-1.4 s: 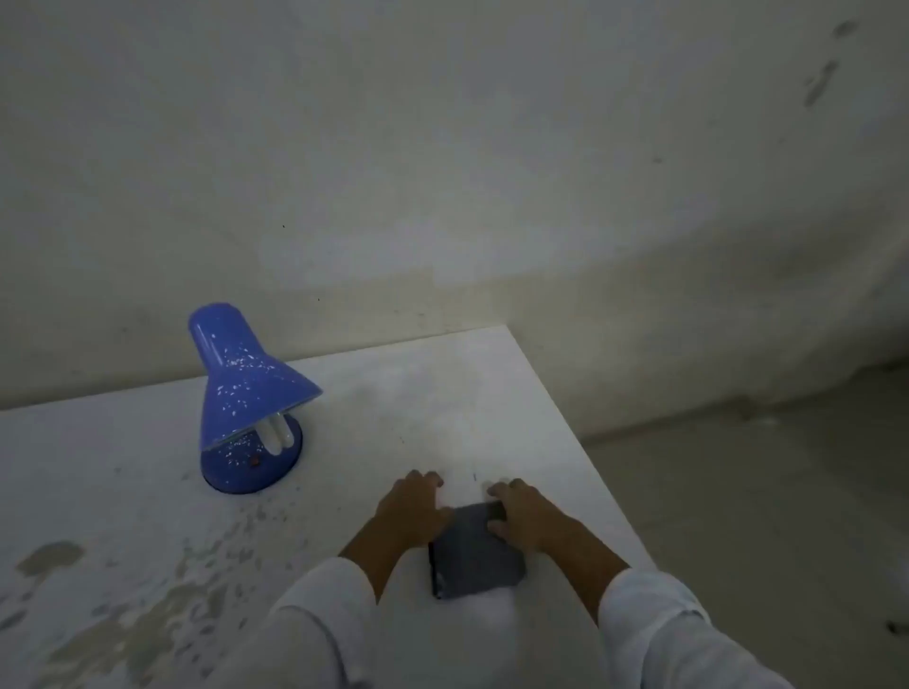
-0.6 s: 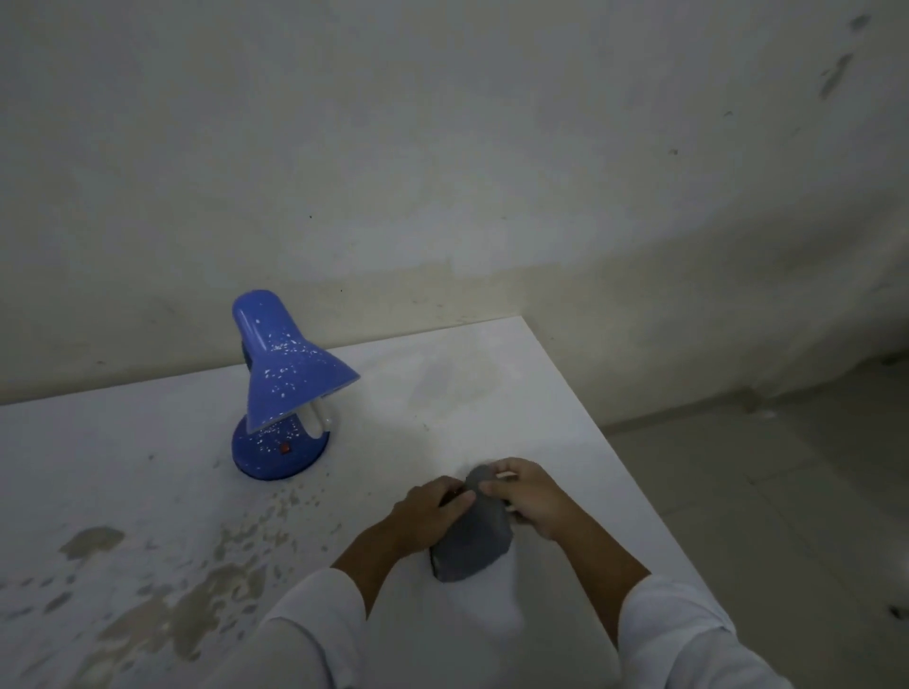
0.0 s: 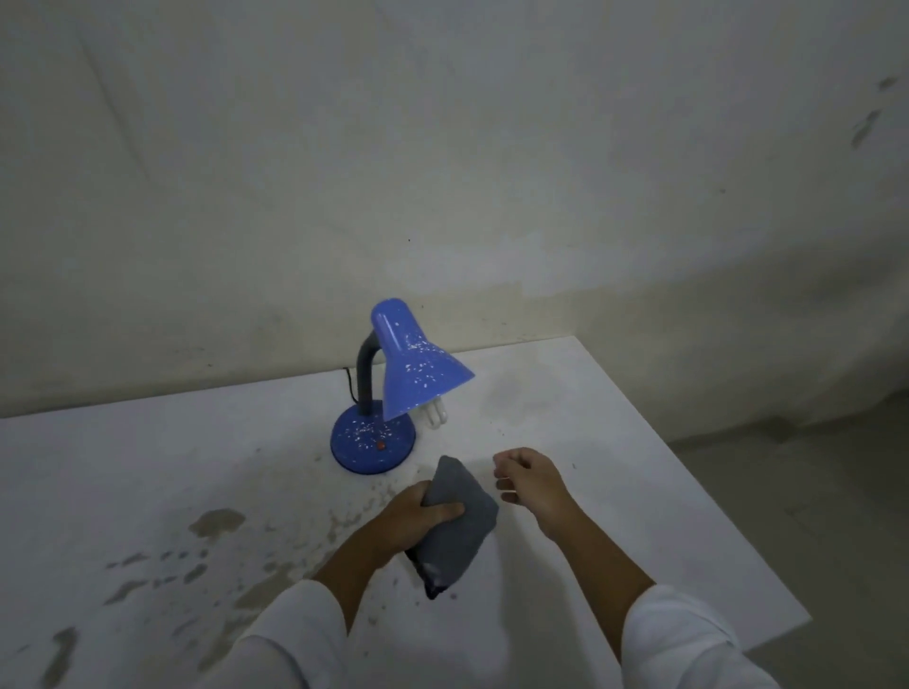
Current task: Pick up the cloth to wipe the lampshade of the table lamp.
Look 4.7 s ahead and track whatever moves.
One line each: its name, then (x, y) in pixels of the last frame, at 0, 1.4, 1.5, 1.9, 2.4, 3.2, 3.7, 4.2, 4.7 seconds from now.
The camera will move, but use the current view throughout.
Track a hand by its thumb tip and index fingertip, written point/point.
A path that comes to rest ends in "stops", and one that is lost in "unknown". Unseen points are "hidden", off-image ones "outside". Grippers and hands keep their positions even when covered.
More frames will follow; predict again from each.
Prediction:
grey cloth: (454, 526) (373, 348) (368, 334) (402, 394) (413, 377) (377, 417) (383, 380) (349, 313) (420, 306)
left hand: (469, 501)/(452, 489) (366, 354)/(363, 348) (364, 333)/(355, 329) (393, 399)/(402, 381) (412, 385)/(411, 357) (383, 418)/(379, 402) (384, 384)/(380, 382) (346, 311)/(336, 319) (408, 305)/(413, 300)
right hand: (497, 457)/(493, 463) (439, 374)/(468, 356) (440, 375)/(468, 356) (441, 379)/(472, 362) (441, 374)/(471, 358) (457, 377)/(474, 363) (452, 374)/(475, 361) (442, 373)/(471, 356) (448, 371)/(476, 351)

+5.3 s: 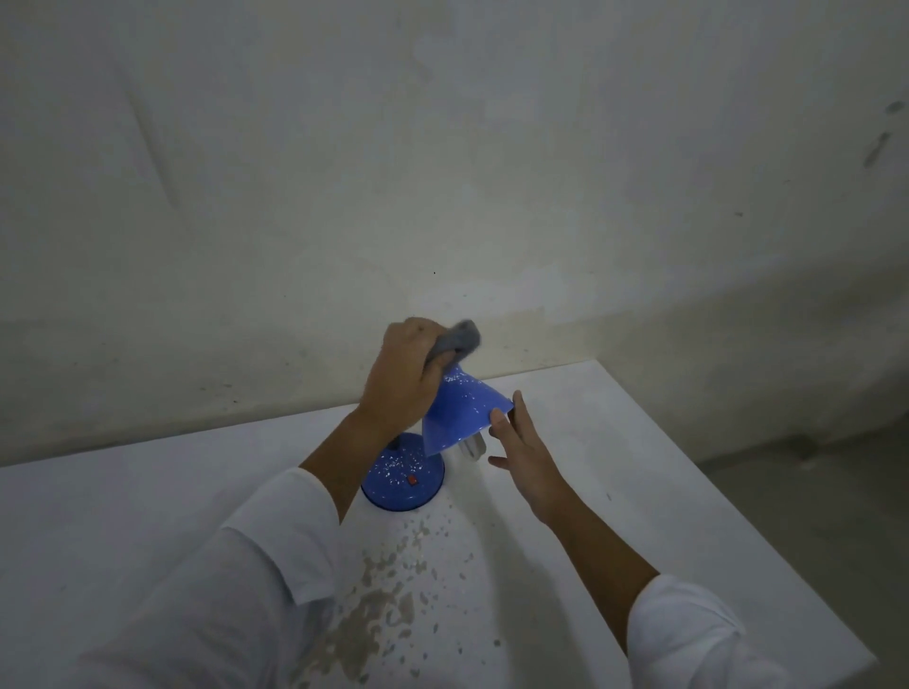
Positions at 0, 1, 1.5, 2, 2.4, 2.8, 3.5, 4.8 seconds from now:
grey cloth: (453, 344) (468, 408) (458, 407) (449, 424) (486, 421) (502, 401) (479, 391) (473, 360)
left hand: (445, 348)/(445, 352) (455, 403)/(464, 412) (458, 404)/(462, 399) (437, 394)/(431, 381) (474, 397)/(473, 378) (462, 449)/(427, 391) (472, 441)/(440, 377) (464, 438)/(433, 375)
right hand: (493, 407)/(515, 388) (496, 408)/(516, 393) (496, 406)/(515, 391) (517, 410)/(519, 390) (478, 428)/(502, 386) (499, 409)/(525, 367) (487, 393)/(497, 353) (483, 364)/(463, 358)

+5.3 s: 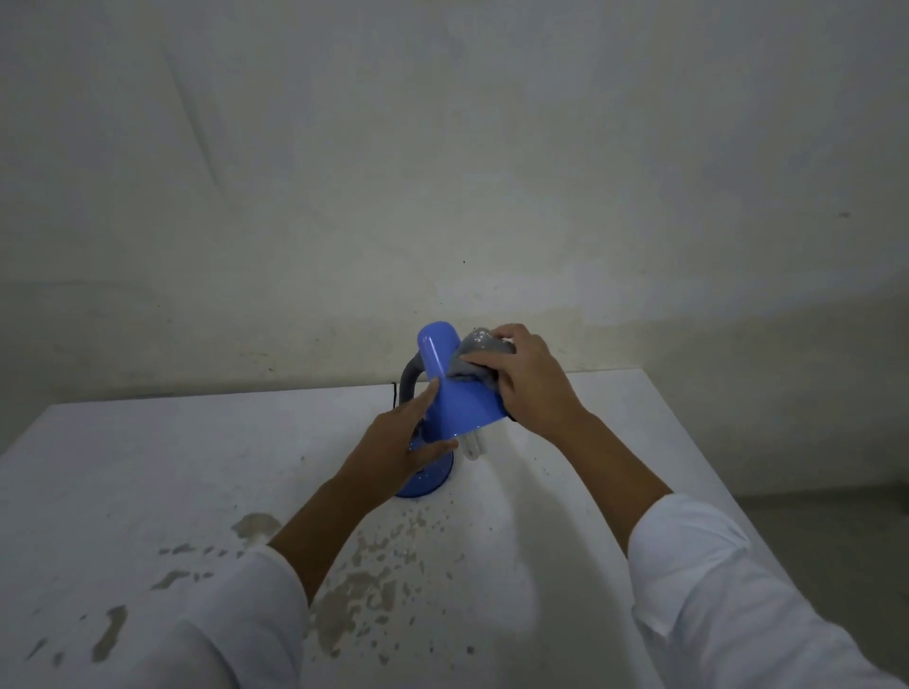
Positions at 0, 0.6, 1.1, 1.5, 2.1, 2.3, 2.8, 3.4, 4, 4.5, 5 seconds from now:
grey cloth: (479, 357) (515, 392) (487, 377) (492, 366) (508, 386) (519, 418) (507, 398) (476, 359) (542, 439) (530, 473) (493, 509)
left hand: (454, 437)/(432, 370) (452, 440)/(432, 370) (448, 451)/(436, 377) (447, 446)/(436, 374) (445, 444)/(432, 377) (444, 447)/(431, 380) (444, 445)/(428, 380) (447, 448)/(429, 381) (443, 446)/(427, 380) (434, 475)/(414, 422) (424, 513)/(426, 489)
right hand: (497, 368)/(468, 355) (530, 384)/(502, 378) (492, 370)/(469, 376) (494, 349)/(469, 333) (514, 366)/(491, 359) (515, 393)/(493, 407) (510, 378)/(483, 379) (482, 350)/(456, 334) (542, 418)/(511, 434) (540, 448)/(521, 439) (507, 493)/(496, 480)

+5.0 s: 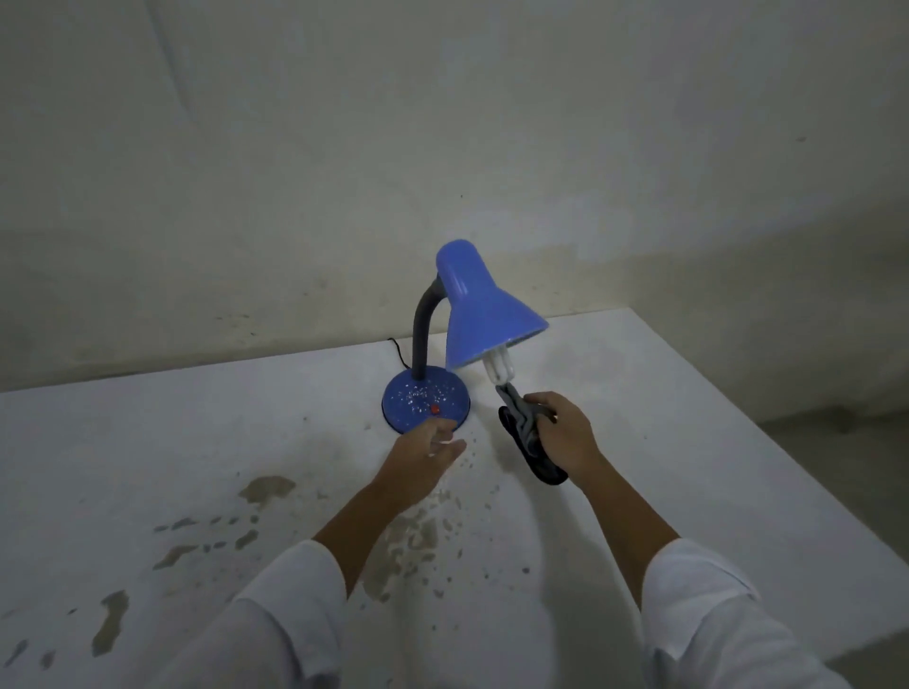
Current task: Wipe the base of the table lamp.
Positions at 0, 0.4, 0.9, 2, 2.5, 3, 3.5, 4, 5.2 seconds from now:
grey cloth: (527, 433) (500, 458) (449, 473) (398, 375) (409, 416) (390, 377) (408, 413) (434, 450) (438, 371)
left hand: (462, 441)/(456, 422) (485, 447)/(483, 450) (442, 448)/(427, 433) (392, 382)/(395, 374) (395, 419)/(412, 408) (389, 378)/(390, 391) (404, 416)/(412, 403) (433, 436)/(426, 428) (403, 420)/(389, 394)
right hand: (540, 415)/(525, 406) (516, 442)/(504, 424) (464, 459)/(452, 444) (446, 422)/(463, 395) (447, 427)/(463, 398) (454, 423)/(464, 397) (454, 424)/(464, 398) (471, 433)/(458, 444) (458, 373)/(435, 360)

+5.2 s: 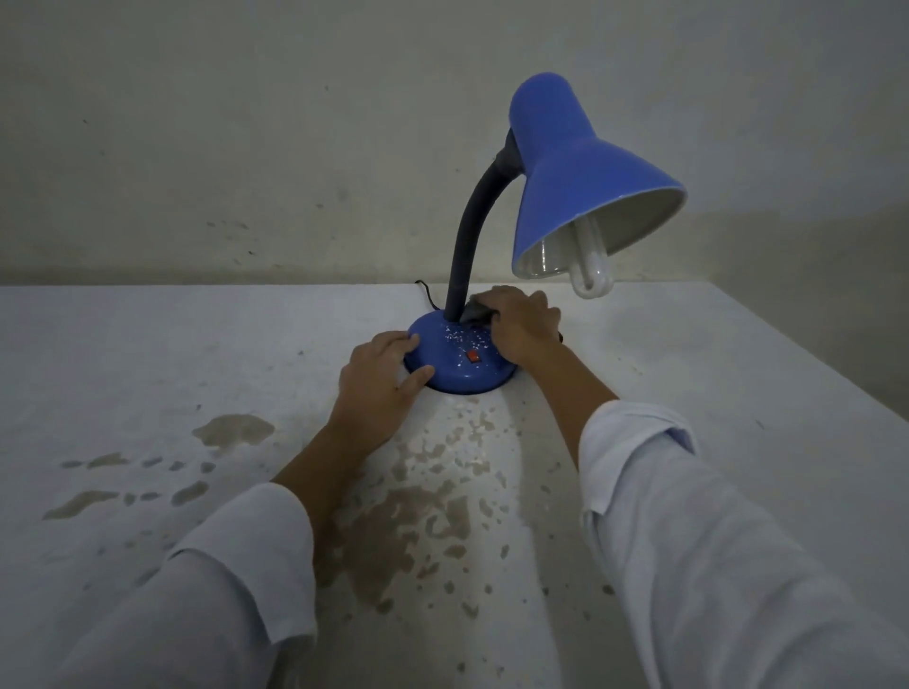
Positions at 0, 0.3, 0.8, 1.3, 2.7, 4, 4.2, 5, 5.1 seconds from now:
grey cloth: (479, 311) (484, 337) (502, 332) (505, 338) (511, 382) (484, 413) (527, 369) (479, 399) (495, 387)
right hand: (506, 314)/(476, 298) (508, 339)/(473, 334) (527, 341)/(497, 315) (525, 351)/(497, 321) (528, 388)/(518, 363) (504, 408)/(476, 392) (545, 373)/(527, 349) (501, 396)/(476, 377) (511, 391)/(483, 372)

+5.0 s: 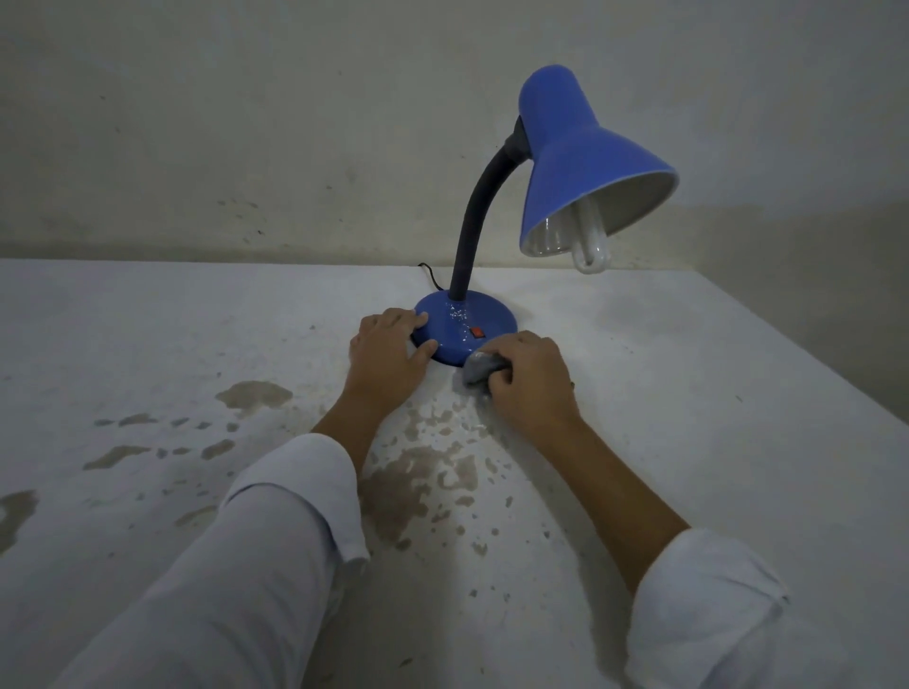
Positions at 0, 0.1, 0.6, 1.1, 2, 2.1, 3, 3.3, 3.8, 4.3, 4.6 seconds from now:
grey cloth: (484, 371) (499, 359) (476, 359) (469, 308) (482, 312) (472, 319) (467, 324) (481, 316) (481, 332) (484, 337) (517, 299)
left hand: (431, 339)/(419, 311) (429, 340)/(419, 312) (415, 327)/(418, 315) stops
right hand: (505, 368)/(481, 351) (514, 363)/(489, 346) (492, 355)/(468, 342) (487, 306)/(476, 291) (485, 300)/(469, 301) (478, 310)/(461, 302) (488, 320)/(451, 309) (498, 313)/(466, 310) (490, 331)/(466, 324) (504, 344)/(475, 316) (529, 305)/(511, 302)

